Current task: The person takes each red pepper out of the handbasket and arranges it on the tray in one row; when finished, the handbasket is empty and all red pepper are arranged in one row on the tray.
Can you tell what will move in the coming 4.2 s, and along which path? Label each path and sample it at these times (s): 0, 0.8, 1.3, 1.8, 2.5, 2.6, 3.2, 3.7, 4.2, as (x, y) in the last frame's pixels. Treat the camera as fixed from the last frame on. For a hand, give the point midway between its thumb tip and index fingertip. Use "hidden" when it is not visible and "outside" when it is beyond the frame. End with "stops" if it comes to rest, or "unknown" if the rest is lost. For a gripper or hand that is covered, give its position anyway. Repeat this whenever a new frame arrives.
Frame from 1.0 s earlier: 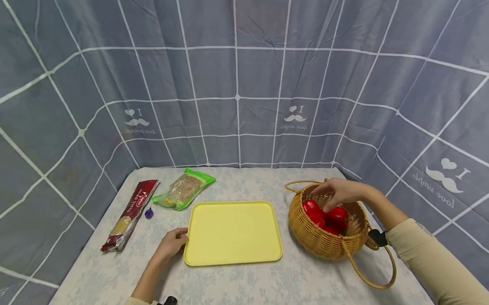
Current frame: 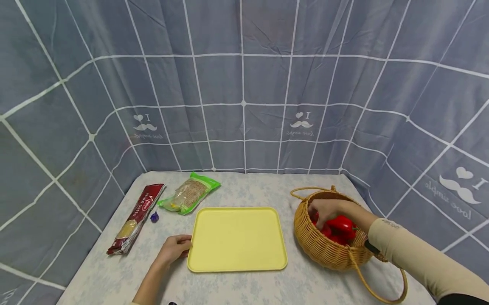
red bell pepper: hidden hidden (321, 227) (326, 225) (327, 218) (327, 216) (328, 210) (321, 201) (306, 194)
right hand: (313, 228) (312, 231) (316, 230) (320, 224) (328, 214) (329, 212) (330, 205) (322, 197) (307, 190)

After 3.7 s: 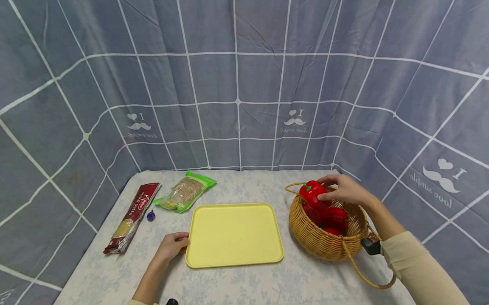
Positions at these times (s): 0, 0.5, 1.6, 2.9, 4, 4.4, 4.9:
red bell pepper: (315, 194) (301, 189) (262, 192) (224, 205) (205, 206) stops
right hand: (315, 191) (302, 184) (263, 188) (226, 203) (206, 204) stops

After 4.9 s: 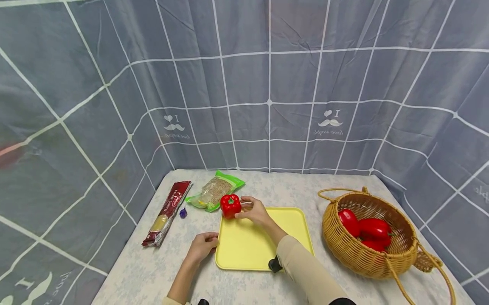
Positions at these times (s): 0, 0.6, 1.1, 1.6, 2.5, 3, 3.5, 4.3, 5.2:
right hand: (236, 206) (246, 206) (258, 200) (280, 197) (328, 194) (346, 205) (346, 210) (340, 212) (341, 218)

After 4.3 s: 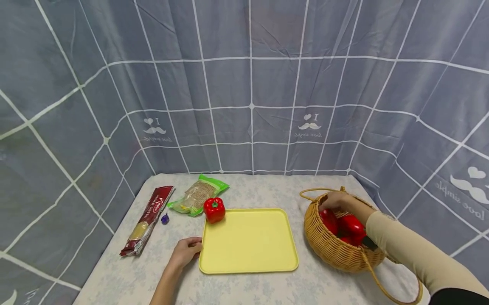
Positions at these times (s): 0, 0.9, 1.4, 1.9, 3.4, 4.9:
red bell pepper: (329, 220) (330, 222) hidden hidden (341, 216) (291, 193)

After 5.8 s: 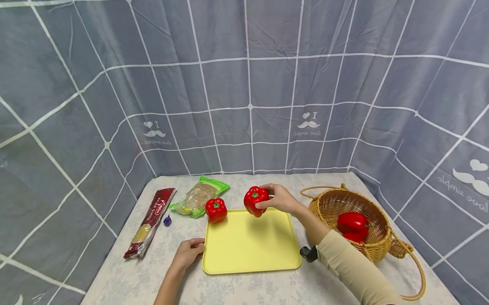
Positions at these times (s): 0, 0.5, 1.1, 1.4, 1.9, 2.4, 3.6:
red bell pepper: (256, 201) (245, 203) (242, 206) (237, 209) stops
right hand: (255, 197) (243, 200) (240, 204) (236, 206) (235, 208) (236, 208) (257, 194)

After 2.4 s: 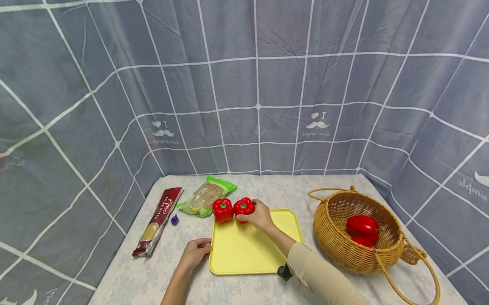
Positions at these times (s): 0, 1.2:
right hand: (242, 208) (264, 195)

